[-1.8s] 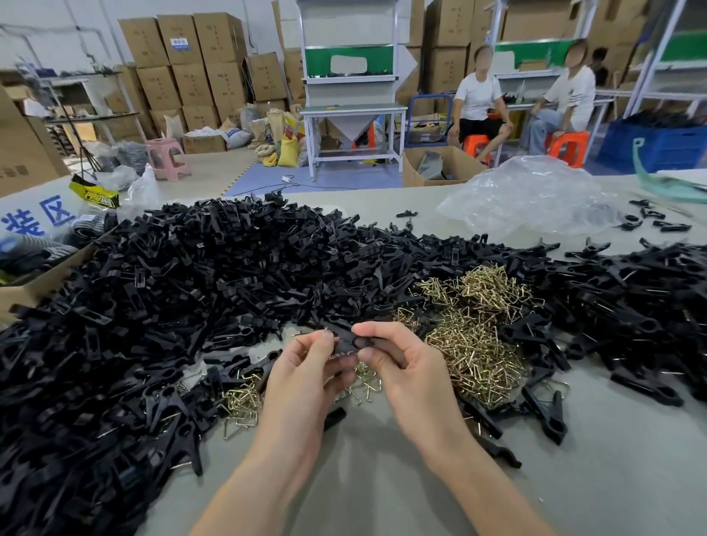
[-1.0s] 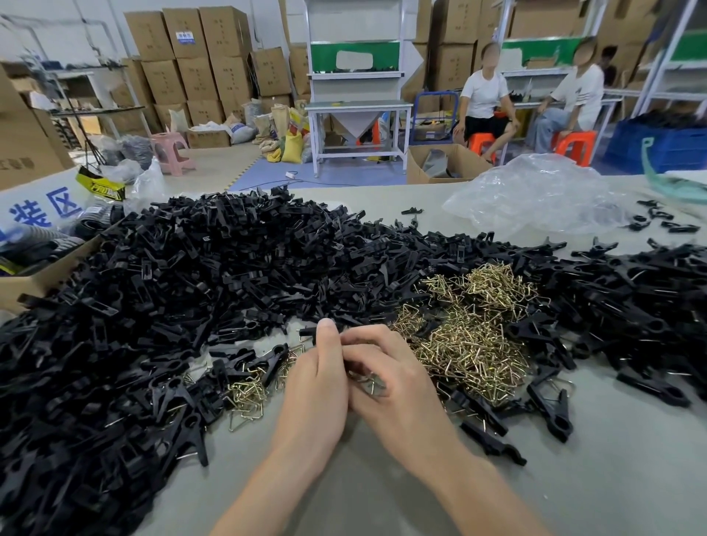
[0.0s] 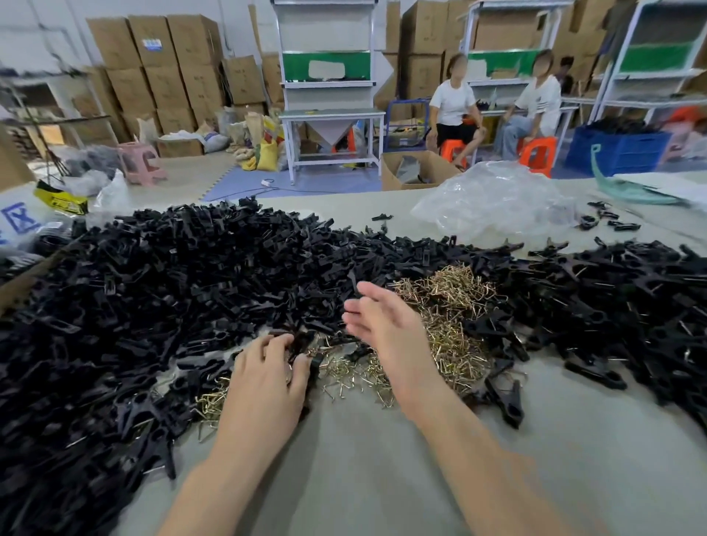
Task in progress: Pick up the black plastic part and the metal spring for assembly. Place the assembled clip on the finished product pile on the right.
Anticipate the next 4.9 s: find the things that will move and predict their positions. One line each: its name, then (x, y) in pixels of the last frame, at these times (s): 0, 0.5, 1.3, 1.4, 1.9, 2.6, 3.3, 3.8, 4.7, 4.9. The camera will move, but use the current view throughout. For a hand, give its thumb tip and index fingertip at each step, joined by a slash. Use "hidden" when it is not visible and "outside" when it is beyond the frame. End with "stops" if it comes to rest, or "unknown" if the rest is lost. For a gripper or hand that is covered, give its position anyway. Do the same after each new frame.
black plastic clip half: hidden (285, 342) (296, 326) (303, 325) (305, 330) (299, 323) (291, 321) (312, 328) (320, 321) (321, 321)
black plastic clip half: hidden hidden (357, 338) (350, 346) (335, 343) (357, 334) (338, 331) (323, 329) (331, 323) (331, 323)
left hand: (301, 358)/(288, 339) (287, 351)/(282, 336) (299, 331)/(306, 317) (305, 335)/(310, 319) (305, 338)/(321, 330) (301, 332)/(313, 317) (295, 330)/(305, 314) (315, 336)/(320, 313) stops
right hand: (362, 299)/(355, 286) (334, 346)/(329, 311) (331, 336)/(329, 308) (329, 348)/(325, 315) (327, 351)/(319, 302) (331, 334)/(337, 322) (323, 342)/(322, 320) (320, 349)/(314, 315) (315, 347)/(324, 297) (314, 348)/(323, 299)

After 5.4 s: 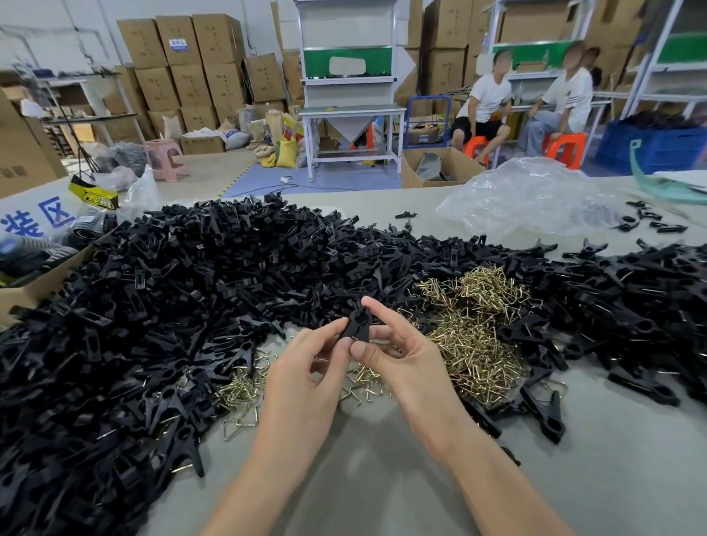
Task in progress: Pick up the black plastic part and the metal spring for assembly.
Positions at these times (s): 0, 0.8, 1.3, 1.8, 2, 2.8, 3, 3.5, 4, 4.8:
black plastic clip half: (353, 325) (360, 337) (393, 310) (380, 313) (371, 320) (364, 327) (361, 321) (351, 326) (345, 333) (339, 368)
black plastic clip half: (362, 326) (365, 349) (397, 321) (385, 325) (380, 331) (376, 337) (376, 330) (356, 339) (350, 345) (341, 376)
brass wire spring: hidden hidden hidden hidden hidden (342, 338) (329, 327) (340, 332) (338, 341) hidden
left hand: (347, 343)/(351, 320) (349, 347)/(364, 328) (367, 381)/(363, 374) (343, 344)/(352, 338) (347, 348)/(357, 340) (328, 341)/(349, 323) (318, 329)/(331, 317) (323, 323)/(336, 326) (326, 332)/(328, 318) (318, 326)/(350, 348)
right hand: (348, 350)/(359, 301) (364, 339)/(353, 315) (403, 313)/(399, 295) (395, 314)/(386, 296) (389, 319)/(378, 305) (383, 324)/(368, 312) (384, 323)/(376, 306) (365, 340)/(361, 315) (355, 350)/(354, 320) (330, 380)/(324, 367)

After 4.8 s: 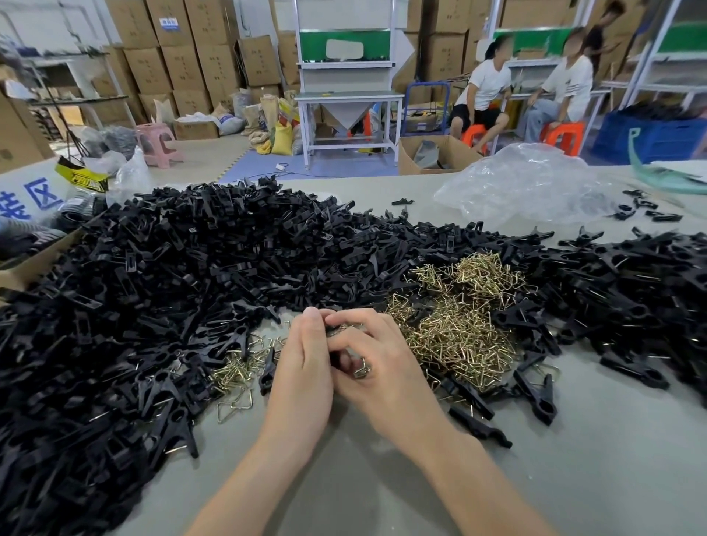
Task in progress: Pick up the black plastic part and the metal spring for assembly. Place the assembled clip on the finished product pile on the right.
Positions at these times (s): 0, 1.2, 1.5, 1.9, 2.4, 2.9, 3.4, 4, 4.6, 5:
black plastic clip half: hidden hidden (301, 288) (282, 294) (311, 324) (311, 321) (312, 324) (333, 315) (337, 325) (338, 325)
black plastic clip half: hidden hidden hidden (375, 326) (336, 316) (339, 316) (356, 324) (349, 328) stops
left hand: (313, 309)/(345, 332) (329, 320)/(317, 281) (303, 316)/(312, 288) (284, 297)/(295, 284) (319, 324)/(333, 310) (323, 321)/(331, 314) (327, 320)/(329, 312) (323, 323)/(331, 301) (329, 321)/(336, 309) (328, 320)/(335, 310)
right hand: (324, 362)/(319, 351) (365, 331)/(352, 314) (367, 344)/(360, 327) (368, 324)/(356, 295) (333, 337)/(332, 310) (344, 319)/(329, 314) (368, 315)/(348, 306) (354, 323)/(347, 301) (348, 326)/(341, 304) (349, 325)/(340, 306)

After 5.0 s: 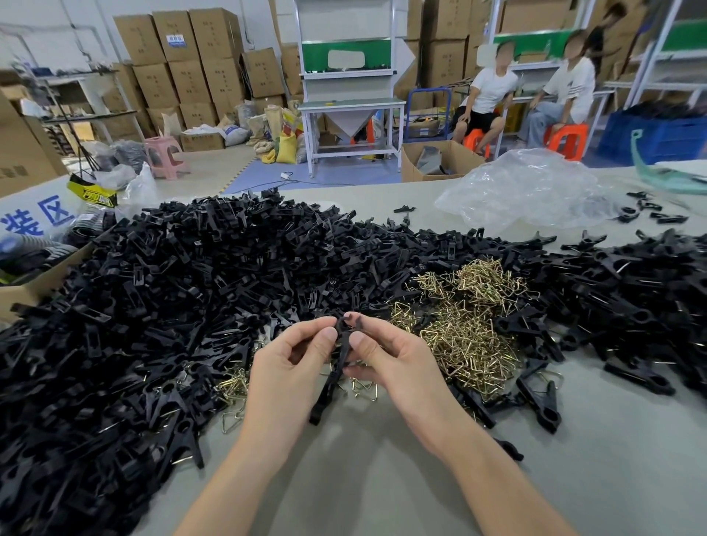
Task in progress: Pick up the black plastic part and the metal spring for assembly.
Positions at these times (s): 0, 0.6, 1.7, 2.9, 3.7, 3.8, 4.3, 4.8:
black plastic clip half: (339, 335) (350, 326) (398, 302) (347, 330) (347, 328) (345, 333) (339, 352) (333, 372)
black plastic clip half: (347, 339) (355, 338) (403, 309) (358, 342) (350, 341) (348, 345) (344, 363) (339, 381)
left hand: (329, 330)/(336, 320) (329, 336)/(337, 312) (344, 366)/(346, 356) (330, 330)/(346, 337) (330, 332)/(333, 327) (329, 334)/(316, 314) (329, 322)/(342, 317) (308, 323)/(339, 331)
right hand: (349, 334)/(341, 316) (363, 328)/(357, 309) (408, 303)/(402, 288) (366, 326)/(350, 311) (359, 340)/(351, 318) (359, 343)/(349, 321) (333, 378)/(319, 358) (324, 386)/(313, 358)

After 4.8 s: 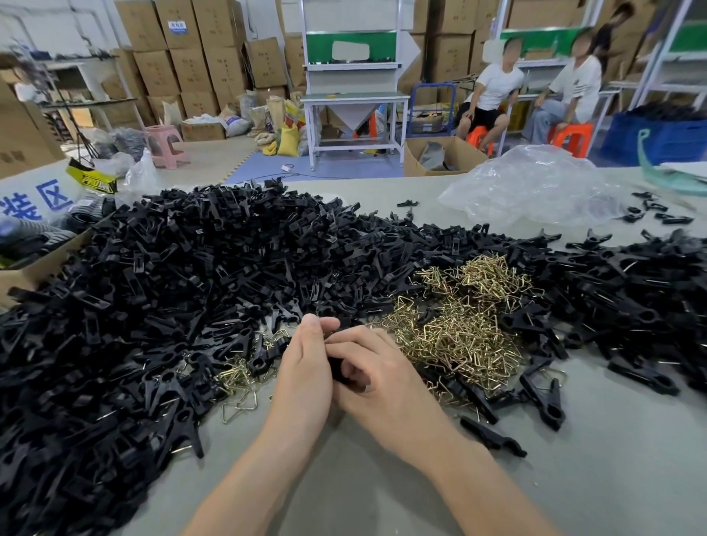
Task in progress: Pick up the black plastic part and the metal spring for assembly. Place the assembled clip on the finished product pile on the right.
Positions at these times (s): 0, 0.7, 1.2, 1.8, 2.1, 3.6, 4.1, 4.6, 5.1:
black plastic clip half: (336, 365) (332, 354) (627, 188) hidden hidden hidden hidden hidden hidden
black plastic clip half: (341, 374) (339, 358) (632, 195) hidden hidden hidden hidden hidden hidden
black plastic clip half: hidden hidden hidden hidden (338, 308) (293, 312) (313, 308) (325, 319) (330, 314)
black plastic clip half: hidden hidden hidden hidden hidden (342, 343) (371, 317) (369, 320) (364, 326)
left hand: (311, 314)/(342, 323) (314, 306)/(346, 314) (360, 346)/(355, 322) (344, 315)/(327, 282) (339, 312)/(332, 293) (289, 303)/(307, 296) (319, 312)/(330, 301) (317, 328)/(334, 308) (332, 324)/(324, 305)
right hand: (326, 378)/(316, 350) (335, 366)/(322, 339) (619, 169)/(565, 193) (376, 319)/(366, 298) (382, 317)/(373, 297) (352, 329)/(356, 319) (362, 318)/(361, 300) (365, 323)/(358, 308) (354, 328)/(349, 308)

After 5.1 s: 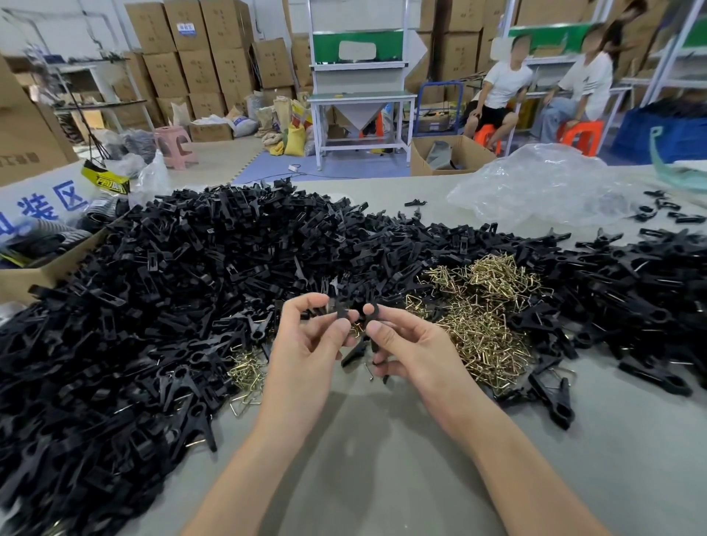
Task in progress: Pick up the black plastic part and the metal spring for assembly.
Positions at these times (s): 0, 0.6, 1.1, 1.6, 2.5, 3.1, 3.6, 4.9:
black plastic clip half: (340, 313) (360, 319) (374, 313) (442, 285) (434, 281) (391, 300) (375, 317) (344, 346)
black plastic clip half: (373, 325) (372, 324) (378, 329) (439, 294) (430, 292) (387, 314) (374, 328) (348, 358)
brass wire spring: hidden hidden hidden hidden hidden (355, 311) (361, 326) hidden
left hand: (342, 323)/(334, 303) (352, 331)/(359, 310) (352, 327)/(355, 300) (415, 347)/(409, 345) (373, 334)/(376, 338) (344, 307)/(352, 311) (355, 314)/(366, 321) (330, 331)/(366, 352)
right hand: (364, 327)/(358, 306) (363, 333)/(363, 297) (382, 323)/(384, 302) (443, 285)/(448, 276) (437, 287)/(441, 275) (387, 318)/(399, 296) (365, 335)/(384, 314) (341, 376)/(329, 318)

